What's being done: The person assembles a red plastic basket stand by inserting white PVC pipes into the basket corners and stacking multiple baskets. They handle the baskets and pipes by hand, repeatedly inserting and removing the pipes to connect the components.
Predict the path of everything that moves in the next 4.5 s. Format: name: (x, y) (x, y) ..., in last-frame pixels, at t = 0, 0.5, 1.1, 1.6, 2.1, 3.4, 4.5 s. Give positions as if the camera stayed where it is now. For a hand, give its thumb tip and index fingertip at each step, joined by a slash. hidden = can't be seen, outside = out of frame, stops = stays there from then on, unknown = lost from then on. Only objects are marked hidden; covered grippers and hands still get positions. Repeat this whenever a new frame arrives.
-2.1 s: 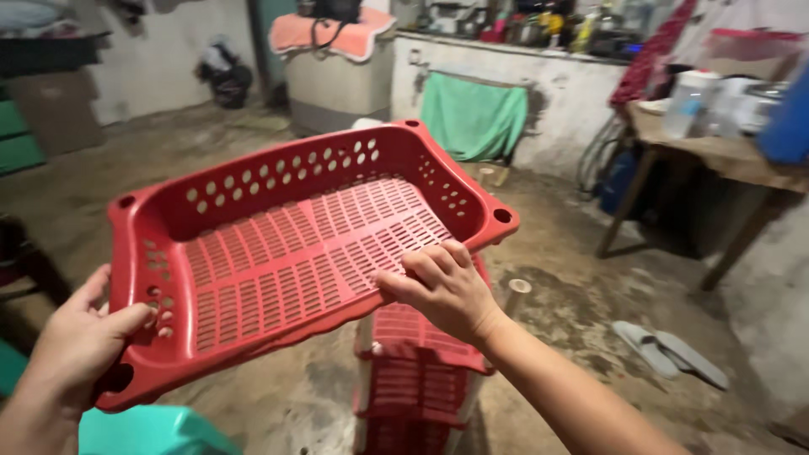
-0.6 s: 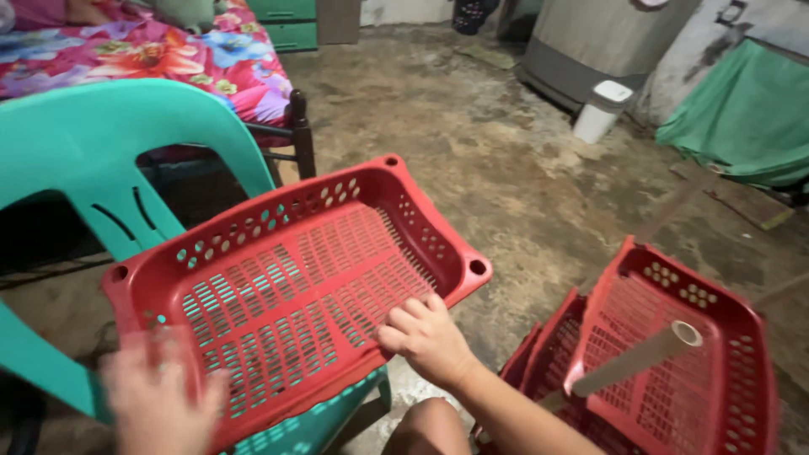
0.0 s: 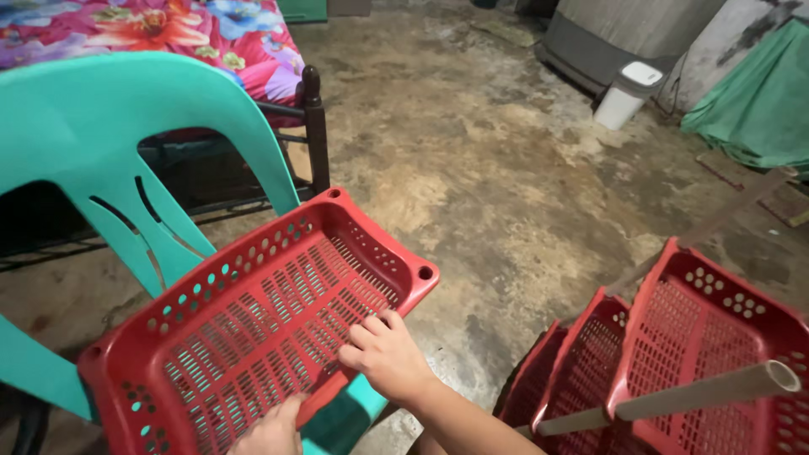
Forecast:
red plastic basket tray: (259, 335) (266, 342) (324, 298) stops
white PVC pipe: (705, 392) (705, 392) (705, 392) (705, 392) (705, 360) (686, 396) (731, 414)
left hand: (289, 424)/(303, 395) (282, 429)/(294, 410) (430, 355)/(432, 321) (641, 395)/(648, 348) (644, 386)/(625, 354) (669, 442)/(662, 396) (628, 410)/(613, 397)
right hand: (355, 360)/(355, 361) (368, 374)/(366, 375) (457, 336)/(445, 308) (634, 350)/(636, 316) (700, 349)/(777, 320) (674, 368)/(676, 389) (735, 385)/(751, 396)

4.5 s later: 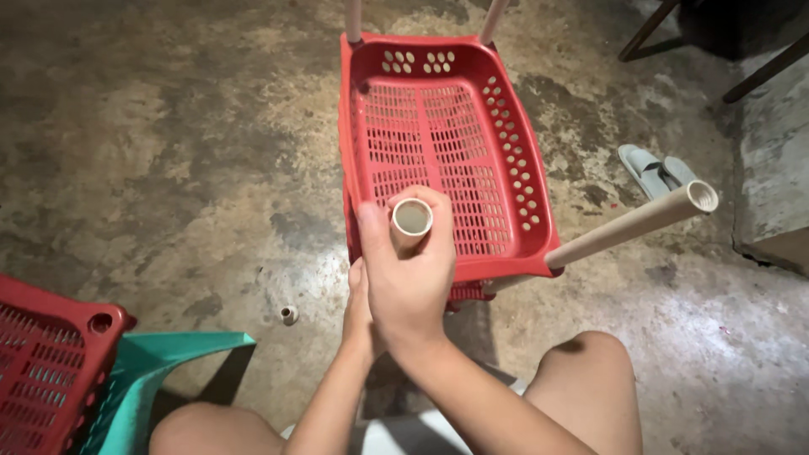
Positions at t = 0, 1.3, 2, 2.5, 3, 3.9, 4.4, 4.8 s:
white PVC pipe: (404, 235) (390, 225) (409, 222) (401, 239) (404, 228) (399, 232) (395, 236) (402, 230)
left hand: (381, 257)/(375, 246) (396, 269)/(386, 241) (398, 278)/(387, 248) (411, 283)/(389, 250) (407, 280)/(389, 241) (403, 288)/(385, 245) (405, 283)/(383, 245) (403, 277)/(386, 255)
right hand: (374, 215)/(394, 215) (368, 218)/(394, 201) (375, 209)/(403, 197) (353, 227)/(374, 227) (371, 195)/(387, 199) (355, 194)/(370, 200) (375, 229)/(387, 193) (363, 215)/(402, 195)

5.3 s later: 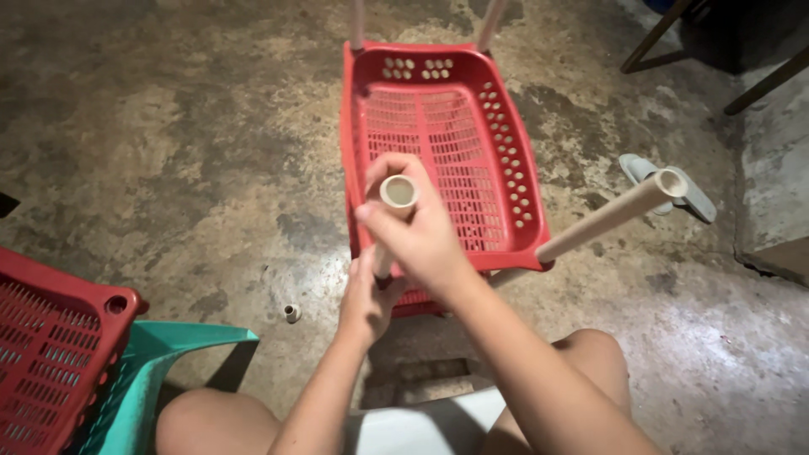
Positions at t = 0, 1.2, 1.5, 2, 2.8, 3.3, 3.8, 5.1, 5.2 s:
white PVC pipe: (392, 225) (449, 197) (417, 209) (415, 195) (310, 213) (58, 318) outside outside outside
left hand: (402, 280)/(384, 246) (365, 264)/(361, 248) (405, 298)/(379, 266) (393, 287)/(388, 267) (287, 299)/(253, 289) (46, 397)/outside outside (322, 283)/(313, 252) (384, 261)/(382, 228)
right hand: (368, 212)/(376, 186) (383, 161)/(402, 165) (398, 183)/(391, 139) (394, 237)/(388, 194) (362, 248)/(359, 197) (198, 279)/(201, 184) (67, 408)/(40, 322) (324, 279)/(310, 218) (377, 253)/(364, 197)

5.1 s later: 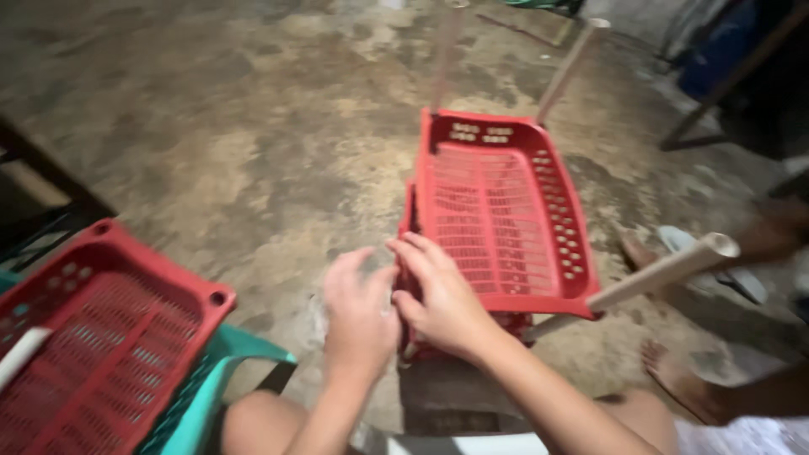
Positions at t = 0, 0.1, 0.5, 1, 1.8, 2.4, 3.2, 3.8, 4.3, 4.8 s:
white PVC pipe: (660, 274) (660, 274) (660, 274) (594, 231) (596, 260) (613, 278) (603, 279) (603, 281) (615, 274) (614, 279)
red tiered basket stand: (499, 217) (499, 217) (499, 217) (486, 202) (484, 204) (488, 210) (480, 215) stops
left hand: (395, 299)/(392, 270) (449, 286)/(450, 257) (538, 312)/(540, 261) (475, 281)/(483, 270) (521, 313)/(508, 287) (565, 325)/(548, 299) (551, 327)/(540, 299) (557, 324)/(540, 300) stops
right hand: (400, 294)/(394, 242) (445, 277)/(440, 228) (592, 262)/(602, 220) (605, 220)/(608, 206) (597, 224)/(603, 229) (620, 236)/(618, 248) (609, 243)/(609, 252) (601, 254)/(606, 261) (636, 228)/(639, 239) (628, 244)/(629, 255)

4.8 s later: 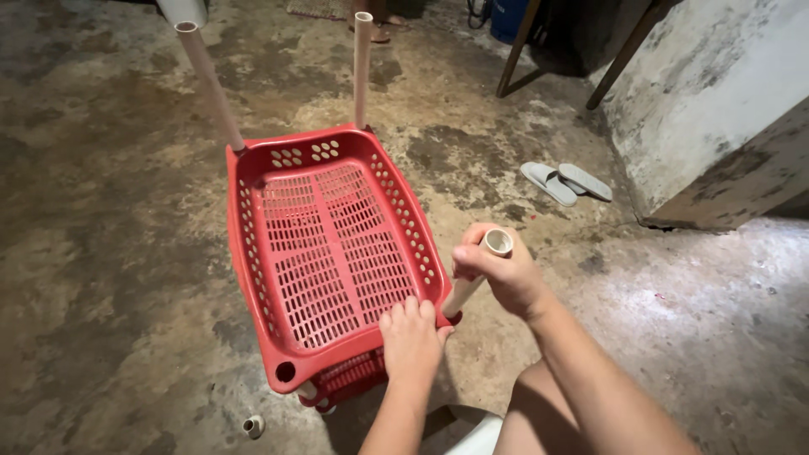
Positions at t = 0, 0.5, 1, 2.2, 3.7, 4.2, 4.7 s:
white PVC pipe: (473, 274) (473, 271) (474, 270) (469, 261) stops
left hand: (451, 330)/(425, 316) (452, 329)/(425, 315) (453, 328)/(426, 313) (451, 319)/(424, 304) (454, 314)/(426, 300) stops
right hand: (460, 249)/(466, 258) (463, 223)/(465, 237) (455, 233)/(465, 237) (455, 207)/(460, 220) (457, 204)/(459, 216) (457, 216)/(461, 227) (455, 208)/(460, 222)

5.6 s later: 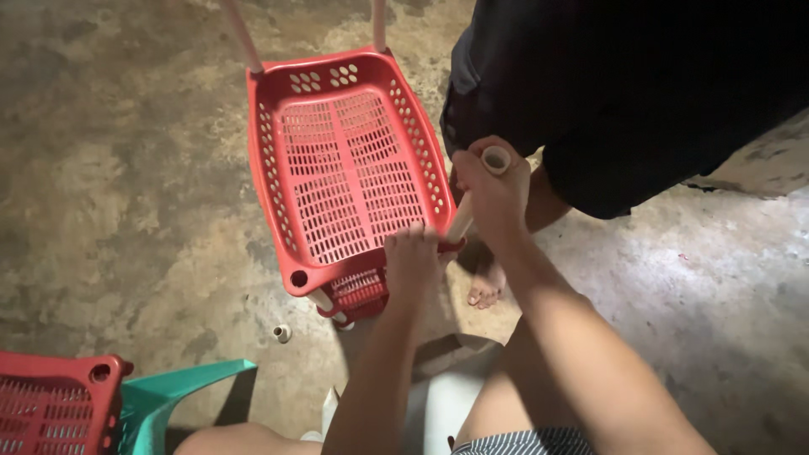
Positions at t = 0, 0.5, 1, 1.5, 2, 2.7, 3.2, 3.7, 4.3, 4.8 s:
white PVC pipe: (475, 197) (479, 197) (482, 198) (475, 207) (483, 203) (486, 207) (491, 205) (487, 202) (496, 207) (457, 198)
red tiered basket stand: (348, 171) (348, 172) (350, 170) (346, 176) (348, 172) (351, 172) (353, 178) (355, 176) (360, 182) (351, 180)
left hand: (455, 255)/(432, 232) (458, 257)/(432, 239) (454, 256)/(431, 238) (456, 262)/(433, 243) (459, 261)/(434, 244) (463, 262)/(439, 245) (462, 259)/(438, 241) (462, 262)/(437, 246) (467, 273)/(442, 237) (418, 247)/(406, 215)
right hand: (461, 159)/(465, 165) (472, 148)/(479, 157) (475, 150)/(492, 151) (471, 167)/(477, 171) (469, 165)/(472, 178) (485, 175)/(494, 169) (488, 173)/(500, 168) (487, 193)/(485, 171) (498, 201)/(497, 170) (463, 183)/(460, 128)

